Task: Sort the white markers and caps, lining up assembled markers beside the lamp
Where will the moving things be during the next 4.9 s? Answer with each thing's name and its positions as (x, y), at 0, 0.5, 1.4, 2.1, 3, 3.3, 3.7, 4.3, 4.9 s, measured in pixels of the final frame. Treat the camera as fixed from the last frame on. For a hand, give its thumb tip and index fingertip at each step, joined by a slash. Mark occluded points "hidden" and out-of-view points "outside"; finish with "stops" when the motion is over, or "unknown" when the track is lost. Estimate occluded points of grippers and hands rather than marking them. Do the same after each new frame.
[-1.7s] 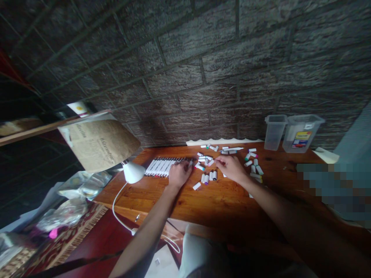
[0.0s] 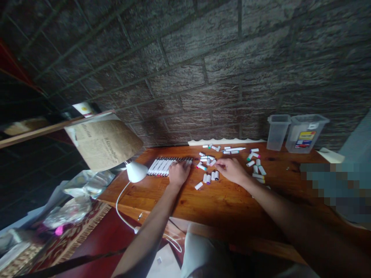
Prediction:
white uncapped marker: (238, 149) (238, 149) (238, 149) (238, 149) (238, 149) (238, 149) (236, 148) (230, 142) (213, 161)
bunch of white marker caps: (210, 168) (210, 168) (210, 168) (210, 168) (222, 166) (225, 165) (228, 164) (229, 164) (222, 165)
left hand: (189, 165)/(186, 164) (189, 166)/(187, 164) (189, 165)/(185, 164) (195, 163)/(196, 163) (217, 181)/(215, 159) (222, 171)/(217, 156) (220, 165)/(214, 155) (221, 172)/(219, 156) (210, 156)/(213, 162)
right hand: (217, 166)/(213, 168) (216, 166)/(213, 168) (216, 166)/(213, 168) (217, 165)/(214, 167) (245, 196)/(247, 166) (238, 184)/(241, 163) (239, 151)/(236, 146) (239, 150)/(236, 147) (220, 165)/(216, 165)

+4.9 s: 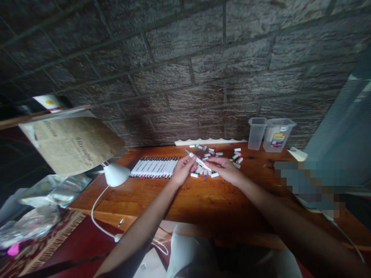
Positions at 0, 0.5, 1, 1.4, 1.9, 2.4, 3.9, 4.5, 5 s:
white uncapped marker: (198, 161) (183, 164) (181, 168) (178, 164) (177, 165) (177, 164) (176, 167) stops
left hand: (196, 156)/(199, 161) (189, 161)/(186, 166) (182, 163)/(178, 164) (180, 163)/(176, 160) (179, 164)/(177, 165) (178, 163)/(177, 160) (211, 150)/(211, 144) (213, 154)/(216, 151) (218, 176)/(216, 157)
right hand: (205, 164)/(201, 164) (212, 157)/(210, 160) (213, 158)/(212, 163) (214, 159)/(212, 163) (214, 159)/(213, 164) (214, 160)/(214, 167) (218, 157)/(216, 152) (218, 156)/(216, 152) (216, 158)/(213, 153)

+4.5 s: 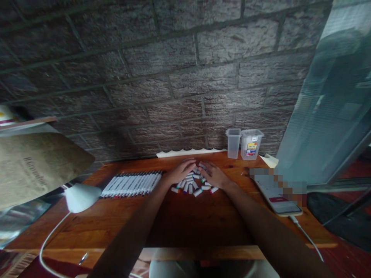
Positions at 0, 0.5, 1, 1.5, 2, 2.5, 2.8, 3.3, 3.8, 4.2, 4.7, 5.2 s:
white uncapped marker: (157, 183) (157, 183) (157, 183) (157, 183) (157, 183) (157, 183) (157, 183) (157, 183) (157, 183) (161, 180) (166, 176) (172, 172)
bunch of white marker caps: (192, 181) (196, 178) (193, 181) (194, 175) (193, 173) (186, 177) (182, 175) (181, 179) (178, 179) stops
left hand: (194, 166)/(198, 162) (199, 188)/(198, 168) (201, 196)/(199, 168) (209, 190)/(203, 167) (200, 188)/(195, 166) (197, 190)/(192, 167) (196, 187)/(191, 165) (195, 190)/(191, 167) (195, 185)/(192, 166) (177, 170)/(175, 167) (161, 176)/(162, 175) (173, 164)/(174, 163)

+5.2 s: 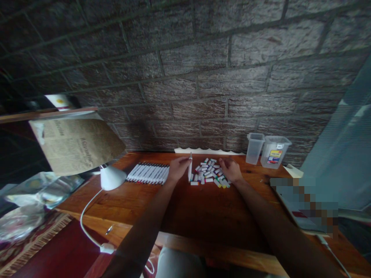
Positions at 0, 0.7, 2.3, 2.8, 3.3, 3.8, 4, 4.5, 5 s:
white uncapped marker: (190, 168) (195, 162) hidden (192, 162) (191, 163) (191, 162) stops
right hand: (221, 159)/(219, 163) (220, 160)/(219, 162) (209, 177)/(206, 175) (207, 173)/(205, 169) (205, 174)/(203, 172) stops

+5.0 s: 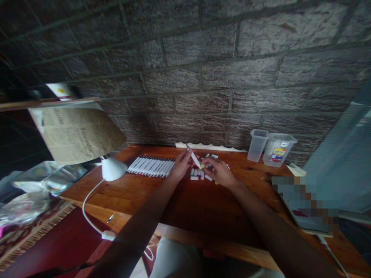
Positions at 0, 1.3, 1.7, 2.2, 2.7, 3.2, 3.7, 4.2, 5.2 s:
white uncapped marker: (194, 158) (199, 174) (199, 174) (200, 173) (200, 169) (200, 169) (199, 168) (193, 159) (193, 159)
white cap with yellow end: (203, 167) (208, 158) (209, 157) (209, 157) (224, 154) (233, 157) stops
left hand: (192, 150)/(196, 151) (208, 167)/(205, 169) (209, 168)/(206, 170) (208, 167)/(206, 169) (206, 163)/(204, 166) (206, 163)/(204, 167) (205, 162)/(204, 165) (194, 151)/(193, 157) (194, 150)/(193, 156)
right hand: (205, 168)/(202, 166) (209, 161)/(207, 158) (210, 160)/(209, 157) (211, 160)/(209, 157) (223, 156)/(223, 154) (232, 160)/(231, 159) (209, 165)/(208, 167) (209, 177)/(210, 176) (209, 172)/(208, 171)

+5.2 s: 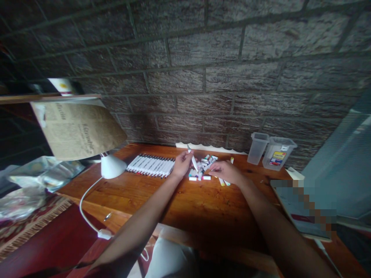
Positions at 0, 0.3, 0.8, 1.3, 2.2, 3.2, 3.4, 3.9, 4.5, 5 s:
left hand: (195, 151)/(193, 157) (195, 151)/(194, 157) (196, 152)/(194, 158) (197, 153)/(196, 159) (200, 156)/(198, 161) stops
right hand: (209, 174)/(208, 173) (207, 174)/(205, 173) (206, 175)/(204, 173) (201, 176)/(199, 171) (209, 171)/(207, 170) (210, 174)/(207, 174) stops

